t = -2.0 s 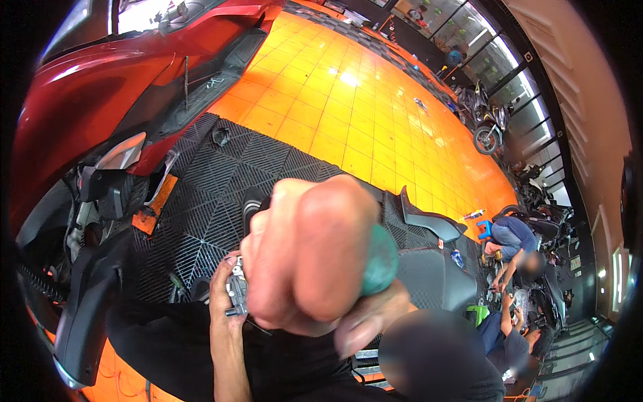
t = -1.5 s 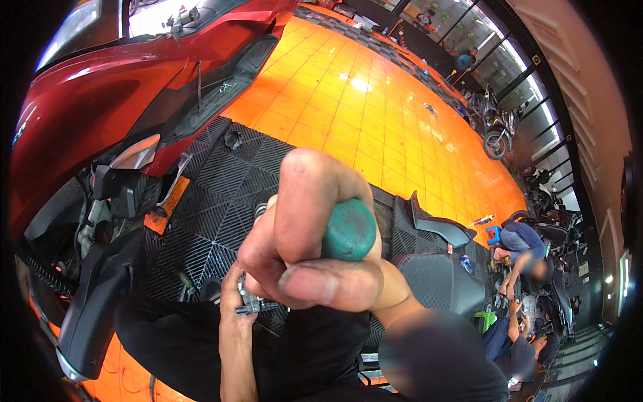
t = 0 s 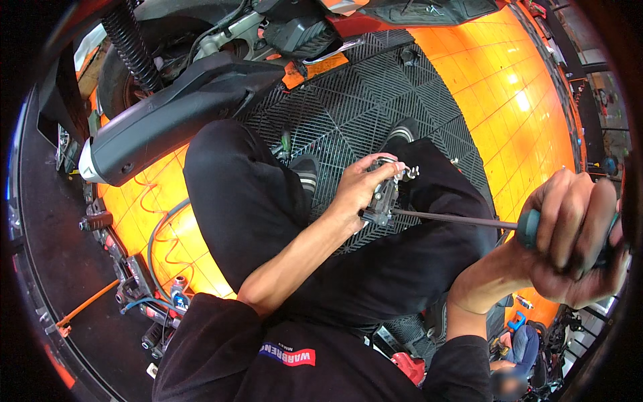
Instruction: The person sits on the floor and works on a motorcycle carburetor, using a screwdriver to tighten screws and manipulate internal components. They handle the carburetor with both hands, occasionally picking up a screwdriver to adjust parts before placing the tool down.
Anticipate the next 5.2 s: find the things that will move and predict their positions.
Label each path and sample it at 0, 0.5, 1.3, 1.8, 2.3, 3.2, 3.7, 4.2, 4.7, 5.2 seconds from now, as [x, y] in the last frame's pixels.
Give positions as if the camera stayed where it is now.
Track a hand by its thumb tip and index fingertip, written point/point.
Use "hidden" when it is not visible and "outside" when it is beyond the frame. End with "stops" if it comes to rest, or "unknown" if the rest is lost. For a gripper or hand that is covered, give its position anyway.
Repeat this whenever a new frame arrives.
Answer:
green-handled screwdriver: [526, 227] [603, 257] [417, 231] [398, 224] stops
metal carburetor (throttle body): [384, 194] [357, 162] [278, 134] [298, 140] [355, 81] [357, 102] [362, 75] [344, 84] [363, 102] [351, 83]
silver intake manifold: hidden hidden hidden hidden hidden outside outside [501, 75] [455, 75] [441, 62]
left hand: [396, 164]/[397, 162] [366, 133]/[365, 129] [263, 98]/[295, 84] [274, 107]/[306, 103] [383, 91]/[364, 40] [383, 102]/[363, 86] [350, 56]/[364, 55] [300, 63]/[378, 42] [322, 79]/[396, 63] [328, 54]/[373, 53]

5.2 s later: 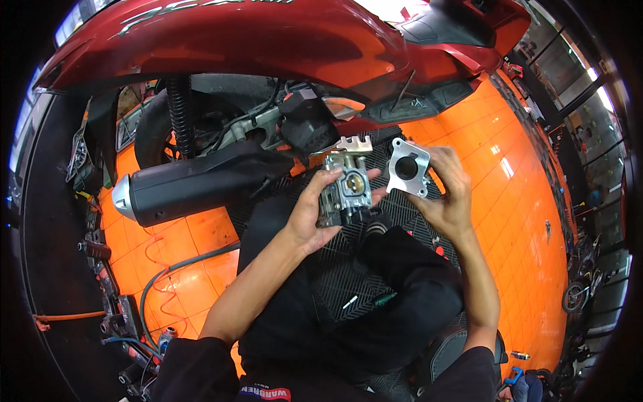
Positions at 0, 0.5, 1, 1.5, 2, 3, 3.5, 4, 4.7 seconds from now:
metal carburetor (throttle body): [349, 186] [355, 202] [352, 205] [342, 198] [349, 200] [350, 203] [348, 204] [358, 183] [346, 269]
silver intake manifold: [409, 168] [402, 183] [399, 183] [390, 182] [404, 190] [404, 194] [401, 196] [391, 187] hidden
left hand: [336, 166]/[365, 162] [349, 175]/[362, 178] [357, 189]/[364, 185] [350, 185]/[354, 171] [355, 182]/[362, 173] [362, 197]/[358, 175] [359, 194]/[357, 177] [361, 196]/[355, 151] [339, 279]/[347, 246]
right hand: [409, 190]/[414, 150] [399, 203]/[382, 177] [381, 211]/[373, 196] [391, 217]/[419, 147] [402, 199]/[415, 160] [405, 202]/[417, 167] [400, 202]/[410, 170] [413, 223]/[429, 183] [344, 276]/[351, 270]

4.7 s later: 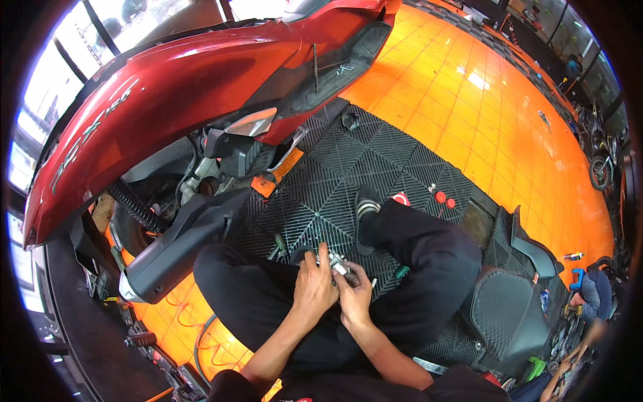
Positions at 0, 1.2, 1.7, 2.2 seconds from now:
metal carburetor (throttle body): [334, 264] [334, 253] [331, 252] [322, 247]
left hand: [331, 276]/[321, 243] [330, 256]/[328, 235] [333, 255]/[328, 242] [324, 246]/[319, 233]
right hand: [335, 272]/[341, 262] [347, 240]/[345, 227] [339, 241]/[337, 231] [327, 234]/[325, 224]

